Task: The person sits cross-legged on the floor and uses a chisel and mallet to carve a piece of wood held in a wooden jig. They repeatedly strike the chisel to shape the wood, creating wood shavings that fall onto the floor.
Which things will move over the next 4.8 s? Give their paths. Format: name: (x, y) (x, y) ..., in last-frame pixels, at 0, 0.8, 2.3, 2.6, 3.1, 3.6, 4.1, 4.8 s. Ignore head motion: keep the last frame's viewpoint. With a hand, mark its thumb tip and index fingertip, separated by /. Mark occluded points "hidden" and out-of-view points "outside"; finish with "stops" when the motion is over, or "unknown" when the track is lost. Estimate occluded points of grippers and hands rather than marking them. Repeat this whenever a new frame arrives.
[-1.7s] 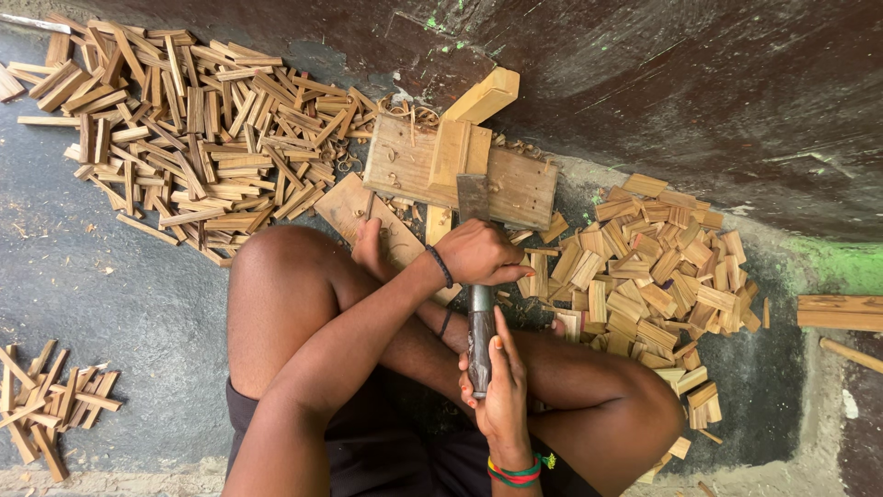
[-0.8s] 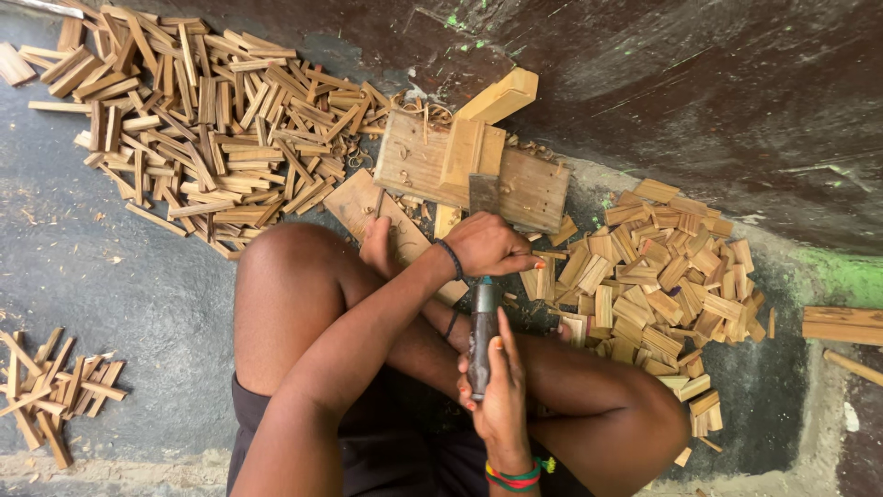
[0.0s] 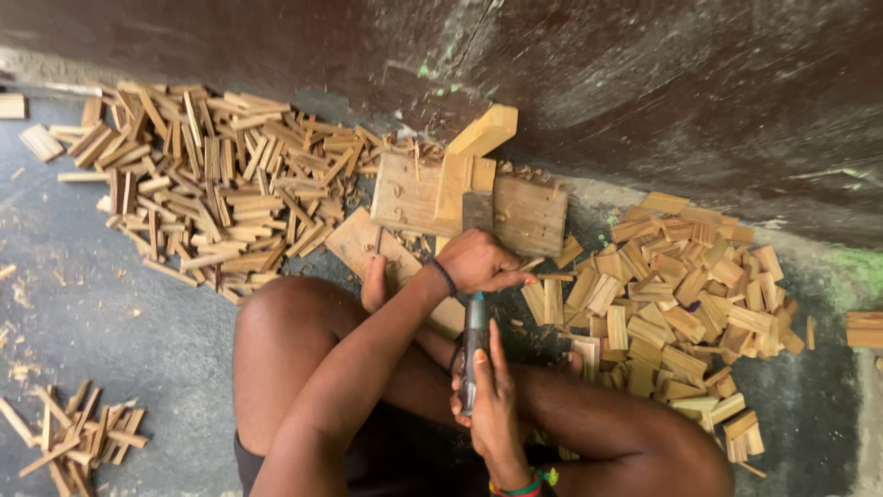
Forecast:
wide chisel with teal blade and dark handle: (477, 300) (491, 292) (483, 321) (483, 322) (475, 302) (484, 280) (484, 272) (526, 315)
left hand: (524, 282)/(497, 278) (546, 268)/(521, 258) (533, 295)/(516, 292) (531, 296)/(519, 292) (529, 278)/(503, 280) (527, 255)/(510, 255) (531, 243)/(508, 239) (473, 226)/(471, 195)
right hand: (478, 350)/(490, 320) (499, 339)/(506, 305) (496, 376)/(501, 341) (489, 375)/(496, 342) (478, 355)/(489, 323) (478, 328)/(494, 298) (489, 313)/(497, 283) (516, 364)/(529, 334)

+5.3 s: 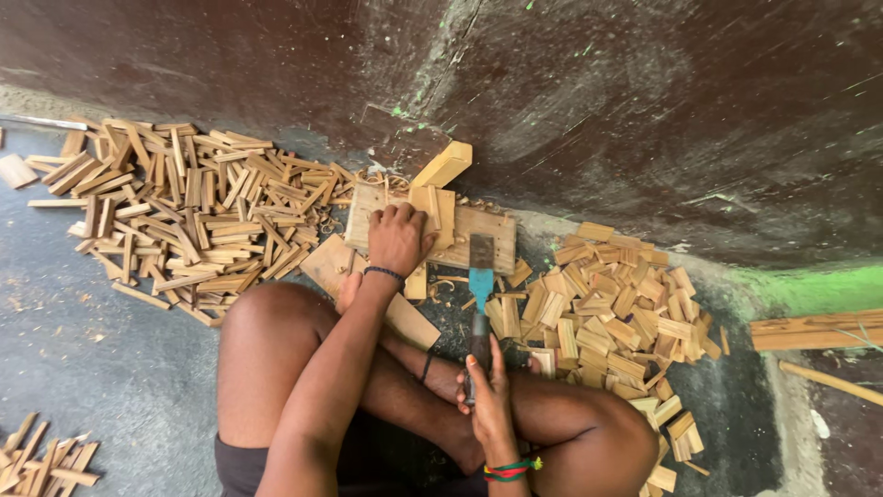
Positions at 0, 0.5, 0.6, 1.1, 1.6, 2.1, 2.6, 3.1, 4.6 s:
wide chisel with teal blade and dark handle: (480, 312) (483, 314) (483, 315) (480, 318) (461, 320) (458, 317) (466, 315) (518, 338) (499, 328)
left hand: (435, 235)/(422, 220) (431, 232)/(418, 220) (430, 231)/(419, 216) (488, 268)/(478, 242) (499, 305)/(480, 300) (495, 294)/(475, 294) (498, 290)/(483, 285) (424, 195)/(445, 194) (456, 191)/(420, 171)
right hand: (471, 359)/(491, 335) (471, 359)/(493, 335) (474, 359)/(494, 336) (482, 366)/(493, 340) (482, 364)/(477, 339) (477, 360)/(473, 337) (484, 363)/(479, 336) (520, 380)/(526, 359) (500, 375)/(510, 351)

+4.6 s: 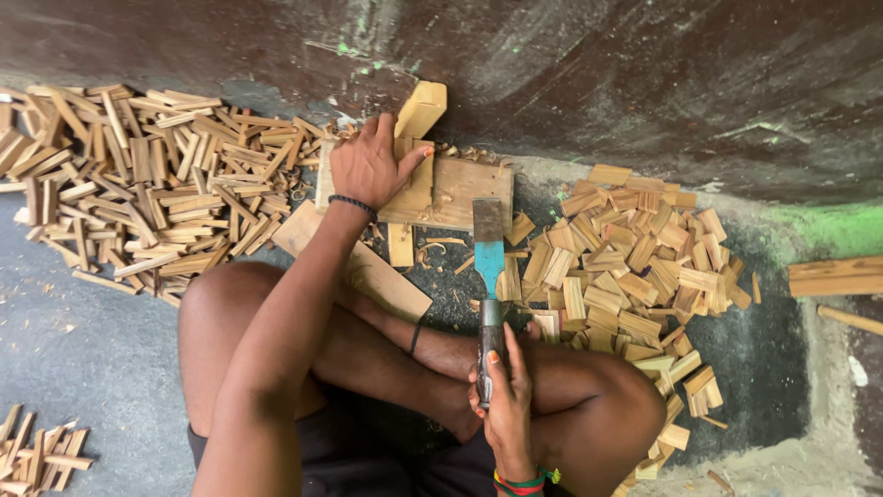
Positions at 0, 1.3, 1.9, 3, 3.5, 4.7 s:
wide chisel with teal blade and dark handle: (491, 301) (439, 297) (430, 288) (432, 277) (423, 299) (437, 309)
left hand: (432, 149)/(390, 127) (478, 269)/(454, 272) (476, 267)/(452, 264) (475, 254)/(450, 253) (475, 280)/(440, 274) (489, 286)/(475, 283)
right hand: (492, 354)/(505, 325) (457, 349)/(458, 320) (427, 345)/(446, 314) (425, 321)/(440, 290) (423, 349)/(437, 316) (447, 362)/(455, 326)

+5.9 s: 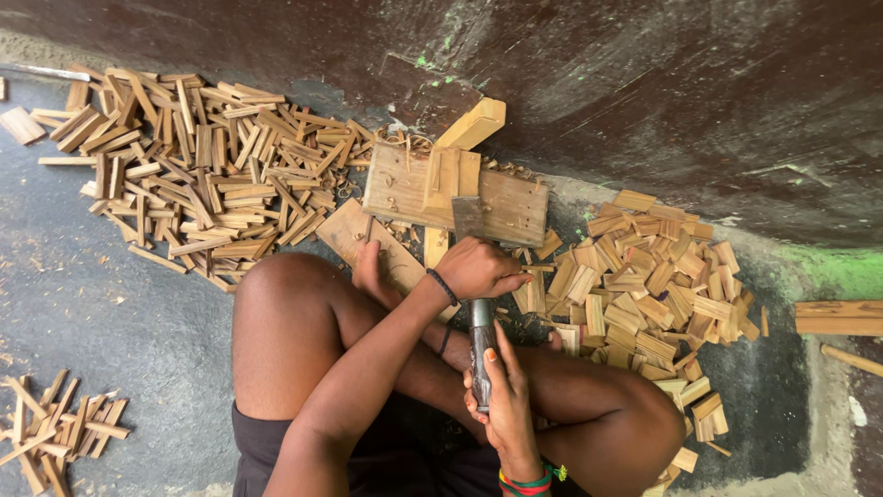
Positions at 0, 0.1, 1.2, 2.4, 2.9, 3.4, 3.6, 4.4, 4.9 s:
wide chisel with teal blade and dark handle: (479, 302) (477, 302) (466, 287) (481, 249) (539, 314) (543, 305) (528, 298) (499, 290) (499, 290)
small thin wooden strip: (451, 173) (451, 173) (451, 173) (451, 173) (451, 173) (451, 173) (451, 173) (498, 168) (485, 168)
left hand: (526, 281)/(510, 276) (525, 281)/(509, 276) (519, 266)/(489, 265) (532, 228)/(518, 225) (480, 228)/(471, 183) (459, 217)/(459, 183) (455, 217)/(453, 179) (448, 180)/(421, 153) (467, 217)/(448, 165)
right hand: (490, 351)/(493, 322) (491, 350)/(492, 321) (468, 338)/(476, 310) (486, 300)/(489, 278) (529, 358)/(529, 337) (528, 347)/(530, 327) (501, 341)/(513, 322) (506, 171)/(518, 153) (492, 184)/(494, 185)

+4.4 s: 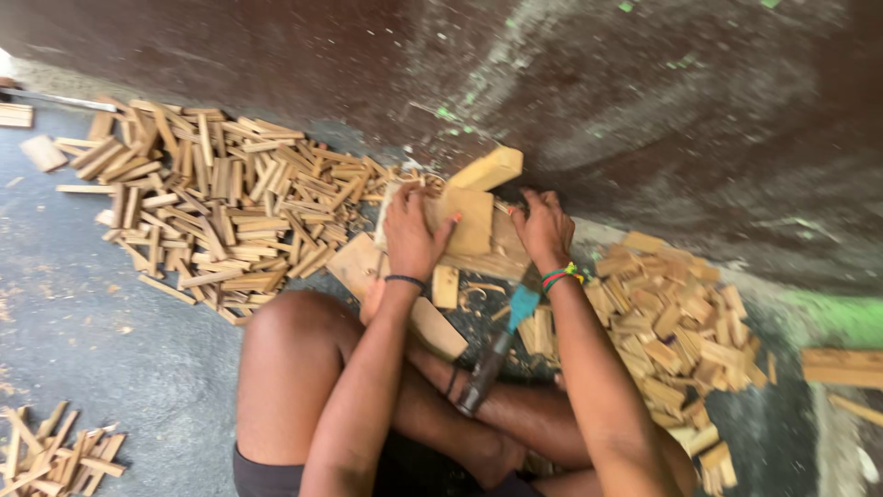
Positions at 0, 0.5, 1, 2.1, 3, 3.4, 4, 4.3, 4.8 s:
wide chisel with teal blade and dark handle: (508, 331) (508, 331) (508, 331) (508, 331) (511, 330) (528, 333) (519, 331) (520, 340) (500, 349)
small thin wooden strip: (504, 207) (491, 209) (467, 199) (468, 214) stops
left hand: (455, 219)/(429, 192) (472, 255)/(455, 204) (462, 252)/(453, 209) (468, 249)/(458, 205) (473, 246)/(449, 196) (486, 238)/(465, 202) (541, 344)/(536, 320) (540, 348)/(528, 335) (549, 334)/(522, 324)
right hand: (511, 209)/(523, 192) (497, 222)/(499, 223) (467, 214)/(476, 220) (506, 227)/(510, 227) (515, 345)/(505, 341) (533, 354)/(504, 342) (512, 361)/(499, 361) (496, 379)/(511, 357) (505, 395)/(513, 357)

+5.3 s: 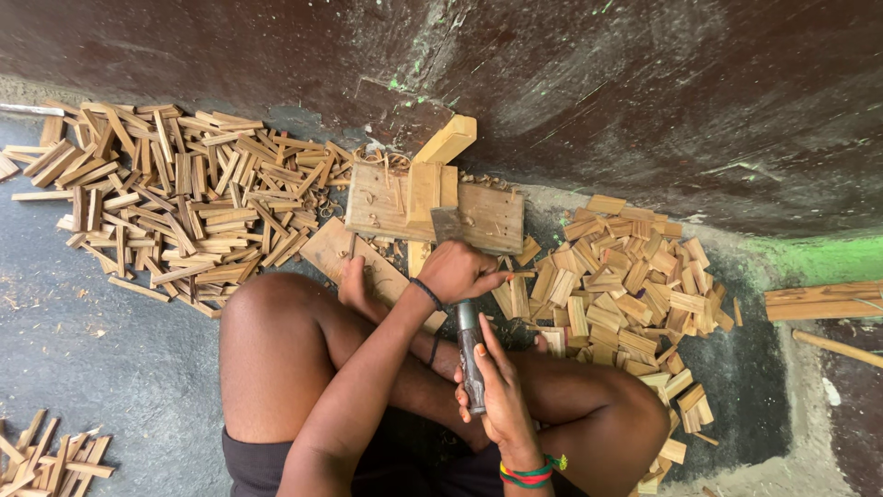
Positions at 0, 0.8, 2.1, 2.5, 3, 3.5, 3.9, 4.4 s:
wide chisel with teal blade and dark handle: (464, 305) (452, 291) (448, 252) (472, 256) (492, 295) (487, 299) stops
left hand: (508, 278)/(483, 280) (500, 269)/(478, 266) (489, 234)/(479, 231) (454, 227)/(440, 222) (435, 224)/(429, 196) (426, 214)/(411, 191) (429, 210)/(434, 193) (430, 215)/(431, 191)
right hand: (480, 348)/(483, 315) (455, 340)/(470, 307) (443, 296)/(460, 266) (468, 297)/(481, 265) (477, 334)/(497, 307) (489, 344)/(489, 321) (484, 342)/(490, 321) (477, 349)/(487, 326)

